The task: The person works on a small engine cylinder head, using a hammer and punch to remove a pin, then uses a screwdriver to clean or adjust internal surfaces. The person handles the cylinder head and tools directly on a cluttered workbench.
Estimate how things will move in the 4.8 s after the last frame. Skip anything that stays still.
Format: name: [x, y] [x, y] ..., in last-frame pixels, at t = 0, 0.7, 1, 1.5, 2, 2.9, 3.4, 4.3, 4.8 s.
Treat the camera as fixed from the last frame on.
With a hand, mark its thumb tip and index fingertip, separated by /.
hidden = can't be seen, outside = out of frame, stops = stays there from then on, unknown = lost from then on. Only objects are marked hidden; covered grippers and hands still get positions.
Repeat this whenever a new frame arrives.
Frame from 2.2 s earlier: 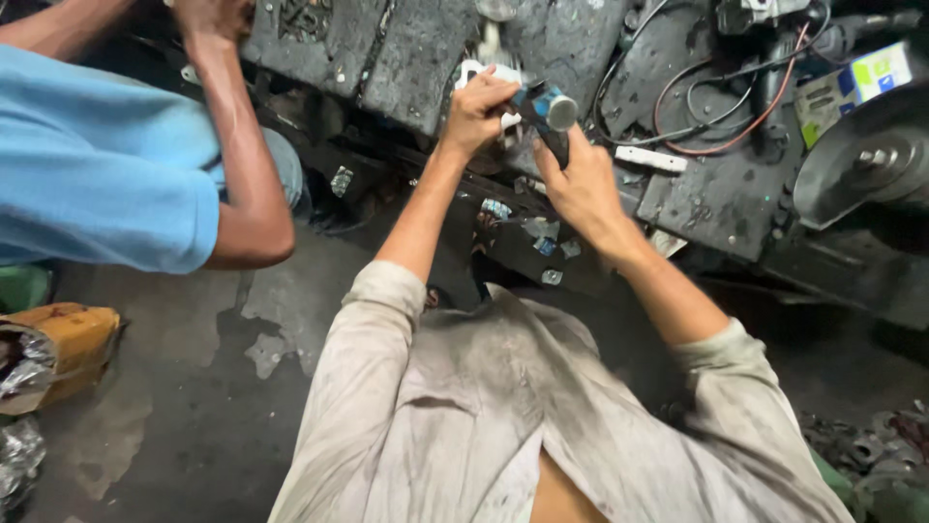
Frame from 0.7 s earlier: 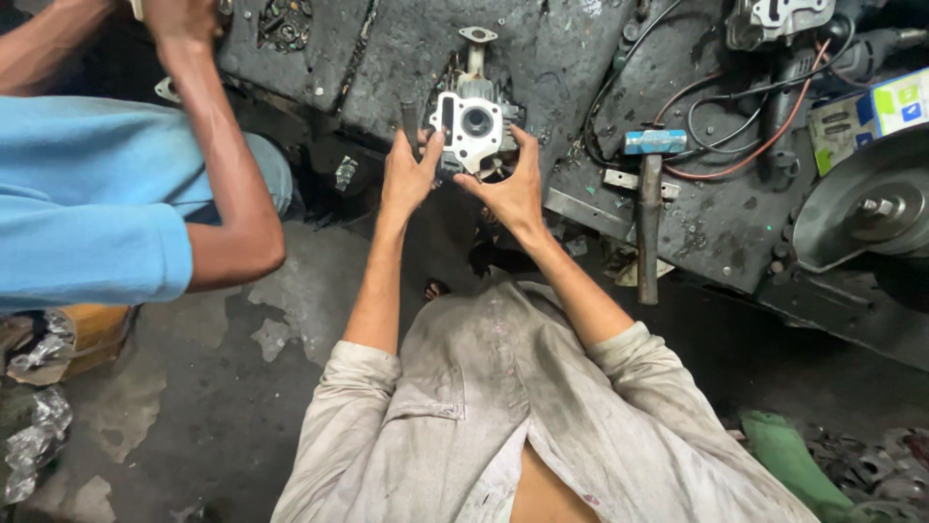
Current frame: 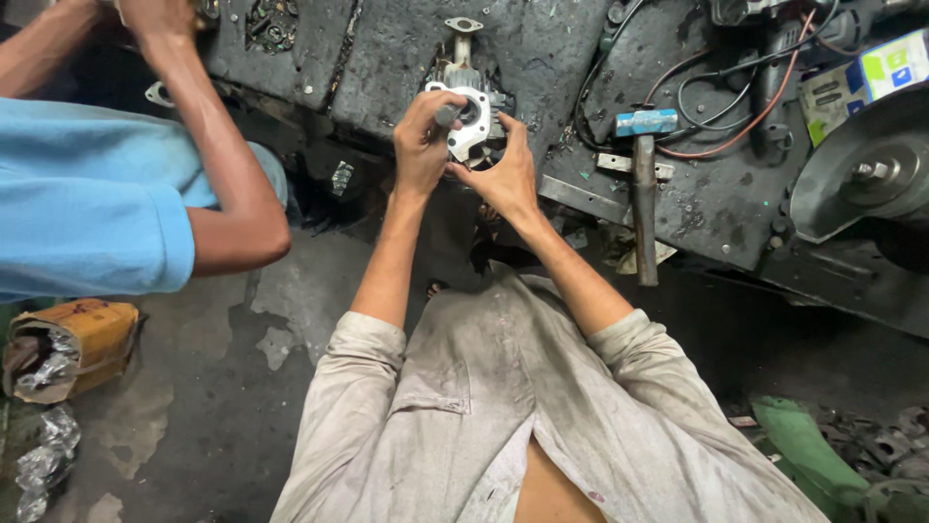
steel punch: [446, 118] [467, 106] [464, 90] [457, 94] [462, 104] [463, 96] [452, 91] [465, 103] [469, 104]
left hand: [451, 118]/[460, 98] [467, 113]/[473, 89] [475, 99]/[475, 75] [466, 101]/[469, 80] [469, 100]/[471, 87] [467, 100]/[474, 86] [464, 87]/[469, 70] [469, 104]/[475, 88] [469, 108]/[480, 90]

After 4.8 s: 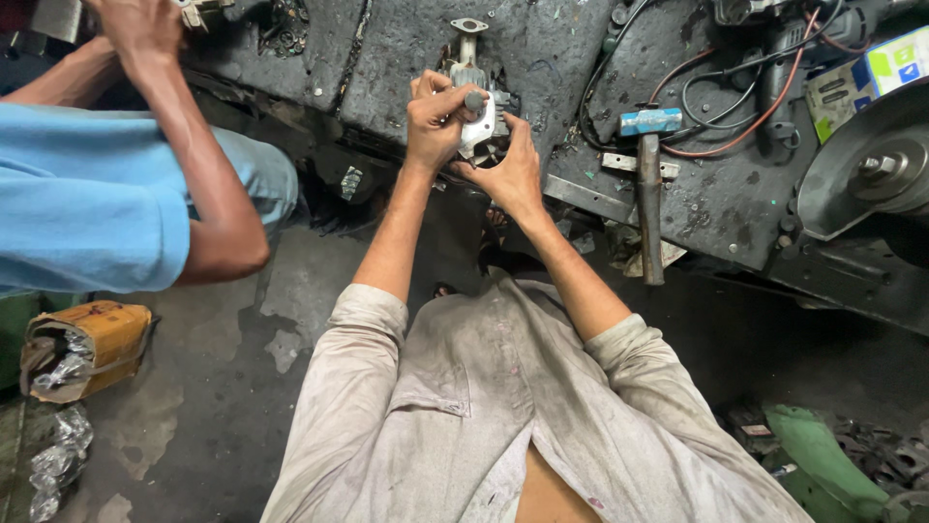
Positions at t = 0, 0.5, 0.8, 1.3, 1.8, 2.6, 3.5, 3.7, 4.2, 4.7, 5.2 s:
blue-headed hammer: [649, 166] [649, 166] [647, 161] [595, 183] [613, 171] [641, 153] [628, 162] stops
steel punch: [473, 105] [479, 108] [480, 109] [486, 107] [492, 107] [392, 110] [393, 200] [400, 203] [399, 174] [411, 166] [463, 127]
small cylinder head with intake pipe: [475, 116] [472, 110] [472, 110] [472, 110] [472, 110] [472, 110] [473, 165] [480, 165] [458, 137] [460, 134] [466, 138]
left hand: [474, 108]/[484, 90] [472, 114]/[490, 94] [471, 115]/[489, 92] [479, 110]/[493, 92] [483, 114]/[493, 86] [402, 114]/[419, 111] [450, 207]/[417, 207] [457, 212]/[422, 213] [445, 177]/[422, 162] [438, 160]/[414, 136] [452, 135]/[469, 109]
right hand: [452, 163]/[506, 111] [514, 152]/[543, 103] [623, 158]/[666, 142] [592, 175]/[589, 173] [821, 378]/[841, 320] [621, 152]/[652, 131] [494, 221]/[522, 184] [501, 223]/[528, 186] [473, 188]/[496, 150] [457, 186]/[496, 143] [469, 181]/[494, 146]

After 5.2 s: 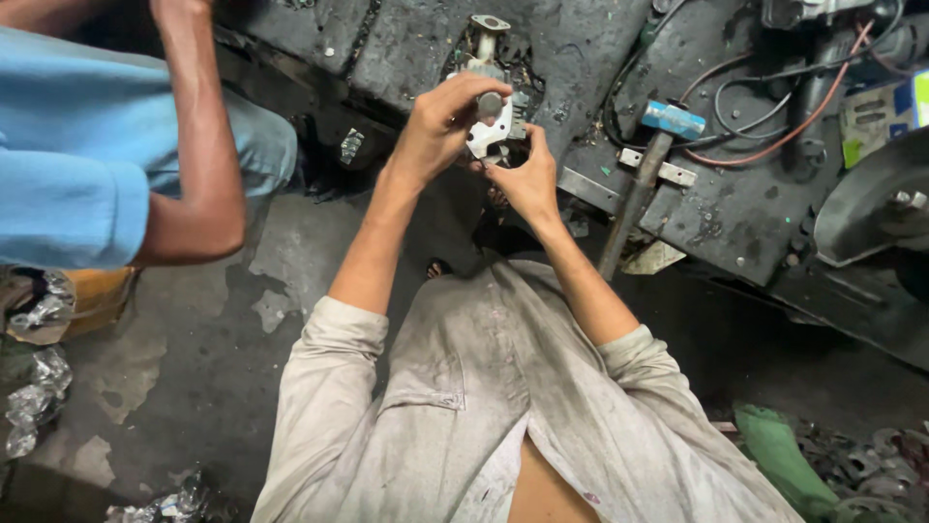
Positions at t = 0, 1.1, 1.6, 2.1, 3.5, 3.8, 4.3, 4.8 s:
blue-headed hammer: [650, 161] [650, 161] [650, 161] [650, 161] [650, 161] [658, 148] [659, 154] [795, 328]
steel punch: [488, 108] [496, 103] [503, 104] [498, 100] [503, 107] [519, 89] [525, 73] [522, 93]
left hand: [475, 114]/[497, 88] [486, 106]/[509, 86] [490, 105]/[517, 83] [490, 103]/[515, 84] [491, 110]/[517, 90] [512, 100]/[534, 67] [528, 85]/[537, 42] [503, 101]/[532, 73]
right hand: [484, 163]/[514, 128] [471, 166]/[514, 132] [471, 164]/[516, 128] [469, 163]/[511, 130] [603, 156]/[662, 129] [627, 138]/[674, 123] [658, 107]/[652, 111] [784, 279]/[767, 258]

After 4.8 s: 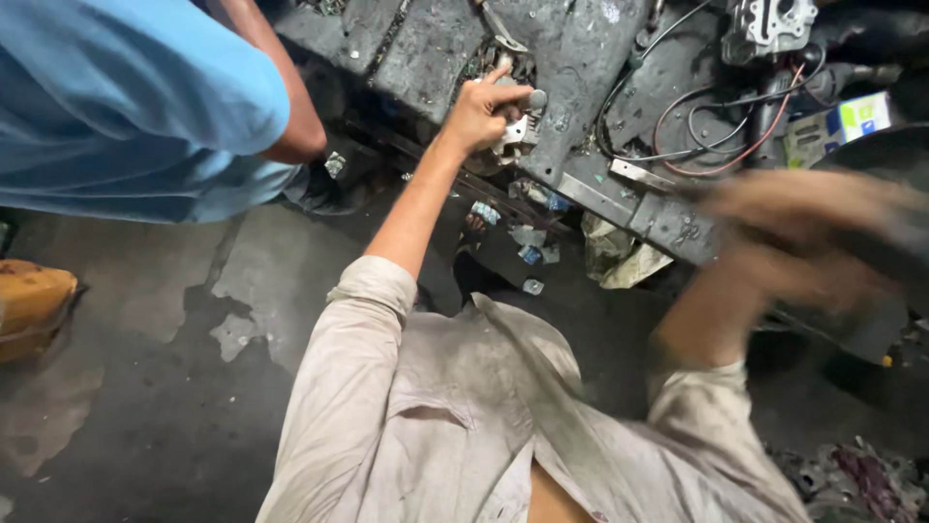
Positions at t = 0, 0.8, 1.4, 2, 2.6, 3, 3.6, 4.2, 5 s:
blue-headed hammer: [813, 247] [645, 156] stops
steel punch: [530, 102] [520, 87] [455, 110] [447, 122] [430, 89] [500, 98] [510, 88] [521, 92] [521, 95]
small cylinder head with intake pipe: [504, 119] [504, 119] [500, 84] [509, 97] [506, 102] [522, 110] [535, 105] [543, 97] [547, 94]
left hand: [511, 109]/[541, 84] [515, 95]/[522, 73] [502, 140]/[458, 95] [487, 136]/[456, 110] [454, 97]/[451, 82] [511, 98]/[515, 80] [528, 93]/[537, 72] stops
right hand: [801, 206]/[782, 196] [632, 155]/[634, 158] [510, 132]/[542, 75] [488, 156]/[539, 99] [485, 152]/[536, 104] [482, 152]/[538, 106] [493, 151]/[549, 103] stops

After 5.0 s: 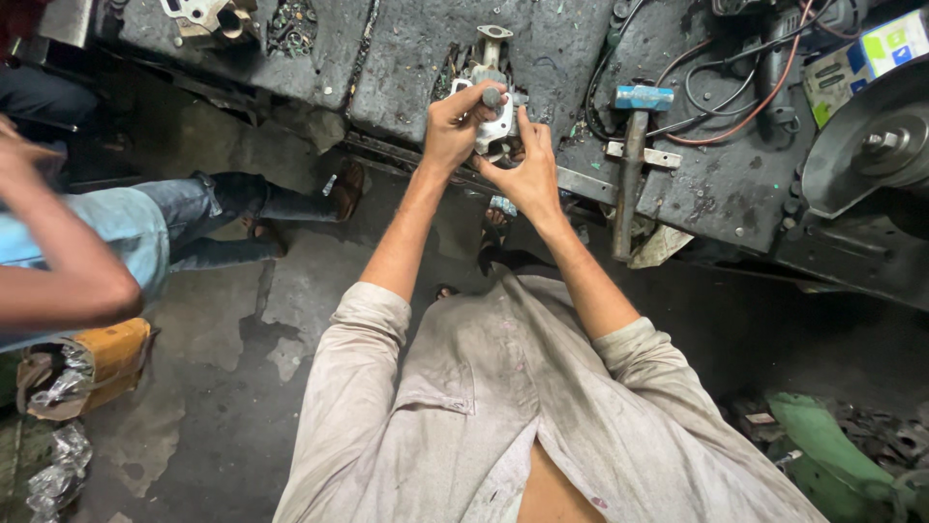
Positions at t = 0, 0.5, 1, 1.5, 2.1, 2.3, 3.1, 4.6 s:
blue-headed hammer: [634, 141] [634, 141] [644, 126] [619, 135] [586, 148] [628, 137] [659, 124] [659, 124]
steel punch: [489, 100] [494, 95] [508, 94] [515, 78] [512, 67] [444, 65] [449, 112] [489, 75]
small cylinder head with intake pipe: [489, 112] [487, 94] [487, 94] [487, 94] [487, 94] [487, 94] [495, 65] [505, 96]
left hand: [503, 96]/[507, 74] [489, 95]/[509, 76] [505, 98]/[525, 75] [502, 83]/[525, 63] [509, 70]/[520, 40] [466, 64]/[467, 49] [456, 118]/[460, 101] [501, 72]/[508, 57]
right hand: [473, 159]/[522, 99] [514, 151]/[544, 102] [626, 112]/[645, 110] [928, 210]/[882, 199] [575, 151]/[575, 164] [613, 139]/[624, 135] [506, 129]/[523, 92] [480, 141]/[533, 87]

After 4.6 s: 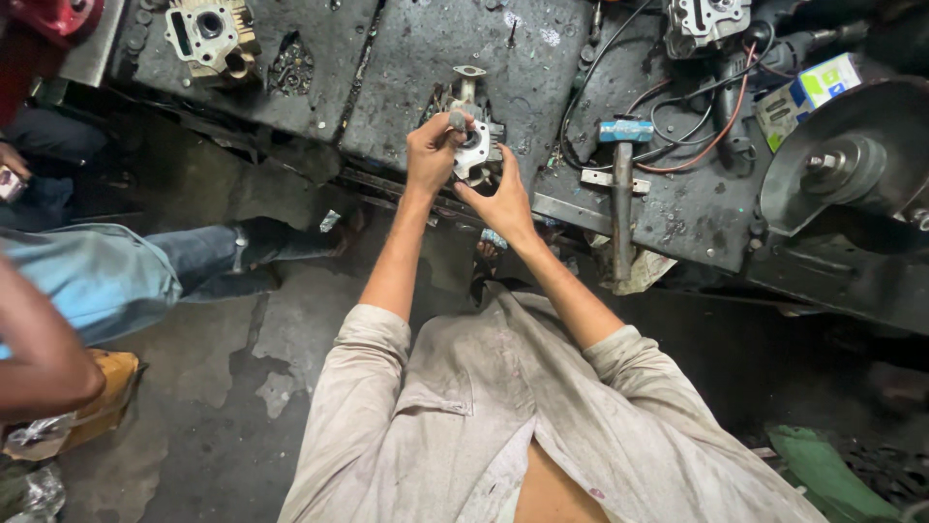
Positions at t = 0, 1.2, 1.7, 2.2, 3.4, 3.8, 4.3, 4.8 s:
steel punch: [457, 123] [464, 136] [464, 140] [464, 143] [477, 139] [467, 148] [468, 127] [470, 130]
left hand: [469, 121]/[474, 107] [472, 130]/[474, 121] [458, 141]/[468, 123] [455, 147]/[469, 127] [471, 142]/[481, 120] [465, 145]/[477, 132] [470, 132]/[478, 123] [474, 131]/[483, 117]
right hand: [452, 183]/[502, 134] [477, 174]/[497, 133] unknown

